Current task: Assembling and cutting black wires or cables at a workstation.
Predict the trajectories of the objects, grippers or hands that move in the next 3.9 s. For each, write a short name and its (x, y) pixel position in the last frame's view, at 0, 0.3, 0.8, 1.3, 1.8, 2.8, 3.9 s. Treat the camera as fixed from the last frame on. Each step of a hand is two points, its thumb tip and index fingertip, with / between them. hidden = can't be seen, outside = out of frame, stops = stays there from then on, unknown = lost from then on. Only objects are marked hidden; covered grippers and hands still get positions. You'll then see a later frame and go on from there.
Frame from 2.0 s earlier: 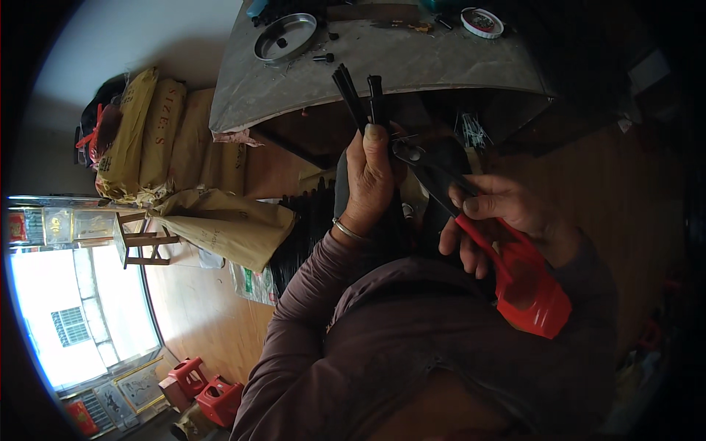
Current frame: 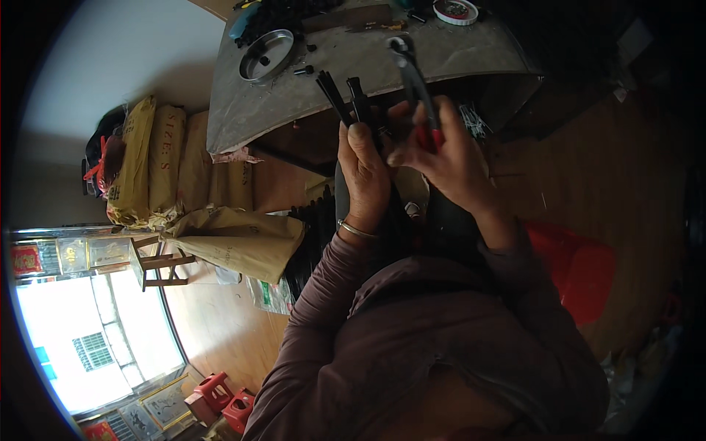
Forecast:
red-handled end-cutting pliers: (422, 101) (422, 119) (434, 147) (449, 187) (440, 201) (446, 200) (438, 208)
bundle of thin black rods with binding wire: (368, 143) (363, 142) (362, 146) (367, 144) (359, 156) stops
left hand: (352, 123)/(375, 114) (349, 121)/(377, 131) (347, 120)/(376, 131) (357, 121)/(379, 137) (335, 132)/(377, 146) (332, 136)/(378, 153) (331, 129)/(382, 147)
right hand: (403, 143)/(415, 128) (397, 152)/(415, 139) (451, 161)/(450, 143) (448, 194)/(440, 175) (450, 239)/(454, 235) (458, 233)/(449, 234) (432, 218)/(446, 244)

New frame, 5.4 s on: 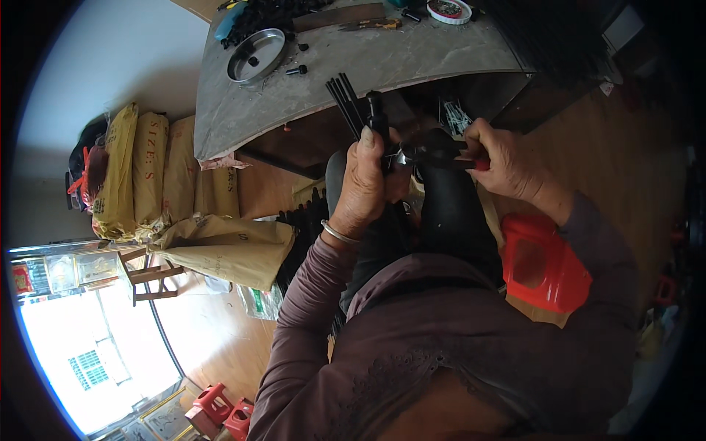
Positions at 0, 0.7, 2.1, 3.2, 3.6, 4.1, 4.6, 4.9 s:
red-handled end-cutting pliers: (455, 158) (451, 144) (452, 158) (427, 170) (453, 197) (449, 190) (447, 178) (453, 195)
left hand: (357, 126)/(398, 146) (367, 112)/(378, 132) (381, 109)/(385, 123) (351, 107)/(378, 126) (367, 114)/(397, 132) (351, 116)/(388, 132) (339, 122)/(384, 136) (348, 125)/(391, 139)
right hand: (464, 165)/(470, 144) (475, 156)/(474, 134) (462, 171)/(467, 138) (424, 187)/(438, 156) (460, 235)/(455, 221) (459, 225)/(449, 205) (457, 218)/(454, 199) (466, 222)/(463, 218)

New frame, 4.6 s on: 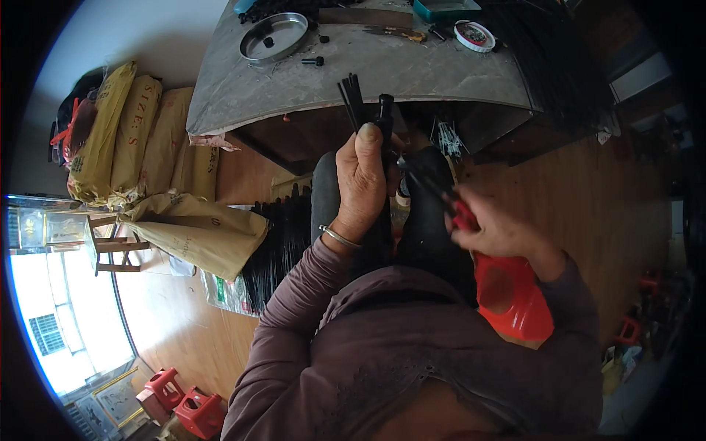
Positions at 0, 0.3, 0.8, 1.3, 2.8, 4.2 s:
red-handled end-cutting pliers: (447, 198) (452, 216) (459, 222) (438, 235) (482, 38) (441, 74)
bundle of thin black rods with binding wire: (381, 162) (387, 161) (383, 168) (376, 169) (381, 149) (355, 153)
left hand: (360, 121)/(397, 145) (370, 126)/(404, 149) (383, 134)/(400, 150) (366, 133)/(395, 156) (368, 102)/(396, 127) (333, 115)/(368, 130)
right hand: (450, 238)/(449, 220) (461, 244)/(458, 240) (482, 231)/(473, 244) (441, 243)/(426, 259) (479, 44)/(487, 38) (424, 60)/(422, 72)

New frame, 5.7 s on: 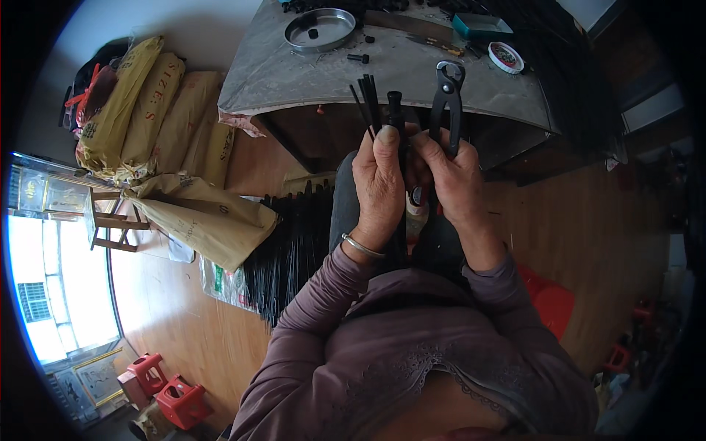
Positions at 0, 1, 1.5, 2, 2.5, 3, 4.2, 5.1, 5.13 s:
red-handled end-cutting pliers: (447, 123) (428, 171) (469, 208) (463, 213) (465, 214) (471, 210) (490, 190) (466, 81) (469, 80)
bundle of thin black rods with binding wire: (397, 160) (395, 159) (390, 158) (412, 162) (407, 160) (414, 158) (415, 161) (391, 115) (382, 106)
left hand: (384, 126)/(413, 132) (375, 121)/(412, 135) (373, 110)/(418, 142) (399, 114)/(436, 153) (393, 114)/(433, 152) (399, 114)/(437, 152) (399, 112)/(436, 151) (381, 56)/(385, 78) (362, 44)/(369, 68)
right hand: (421, 132)/(413, 149) (409, 178)/(407, 176) (458, 218)/(444, 208) (457, 217)/(439, 217) (455, 208)/(434, 219) (455, 211)/(447, 205) (472, 200)/(472, 198) (436, 81)/(456, 71) (438, 79)/(458, 70)

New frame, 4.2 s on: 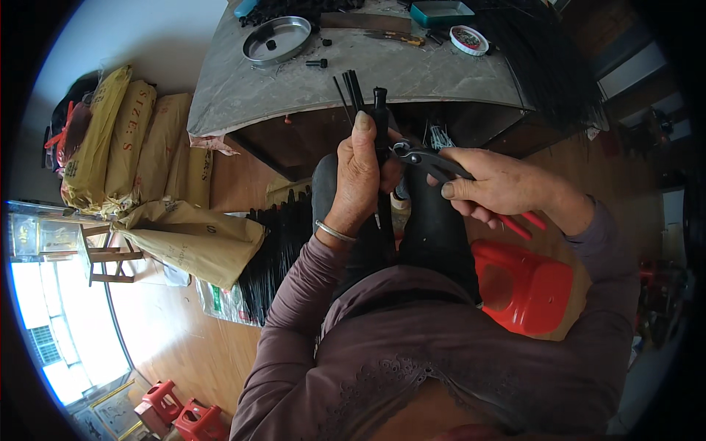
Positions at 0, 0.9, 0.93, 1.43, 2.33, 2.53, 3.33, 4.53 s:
red-handled end-cutting pliers: (461, 179) (429, 70) (431, 69) (436, 67) stops
bundle of thin black rods with binding wire: (381, 160) (350, 117) (339, 110) (449, 167) (402, 169) (400, 170) (402, 167) (410, 177)
left hand: (357, 112)/(402, 146) (332, 59)/(340, 81) (310, 51)/(321, 73) (348, 137)/(370, 150) (399, 131)/(396, 132) (374, 119)/(390, 131) (385, 114)/(402, 130) (390, 120)/(400, 123)
right hand: (444, 191)/(445, 188) (400, 74)/(419, 61) (401, 72)/(421, 59) (525, 164)/(507, 160) (401, 151)/(402, 152) (400, 143)/(400, 152) (430, 122)/(411, 140) (399, 150)/(413, 119)

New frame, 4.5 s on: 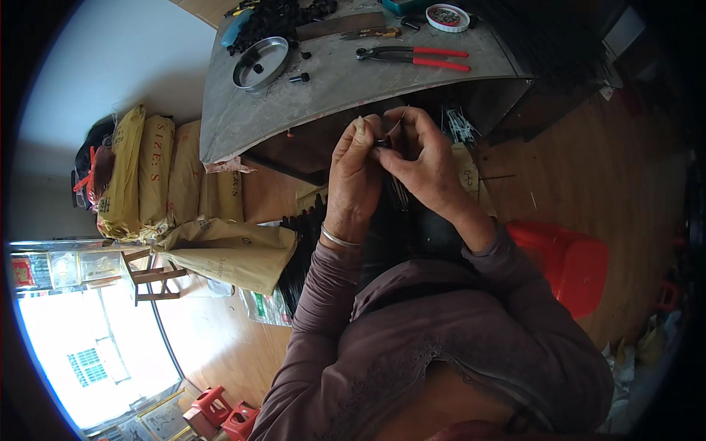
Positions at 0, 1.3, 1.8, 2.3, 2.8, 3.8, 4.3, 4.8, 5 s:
bundle of thin black rods with binding wire: (394, 176) (399, 178) (399, 176) (393, 162) (383, 159) (377, 157) (380, 167) (375, 164) (373, 163)
small black plastic cap: (258, 68) (258, 68) (258, 68) (258, 68) (258, 68) (338, 101) (347, 122) stops
left hand: (361, 125)/(375, 125) (370, 128)/(391, 128) (383, 134)/(394, 132) (385, 134)/(389, 138) (289, 73)/(294, 73) (321, 99)/(344, 90) (327, 115)/(354, 108) stops
right hand: (379, 151)/(388, 118) (399, 128)/(398, 132) (401, 124)/(402, 128) (396, 145)/(394, 143) (386, 154)/(384, 149) (364, 150)/(364, 152) (364, 159)/(360, 154) (357, 154)/(360, 158) (355, 153)/(359, 156)

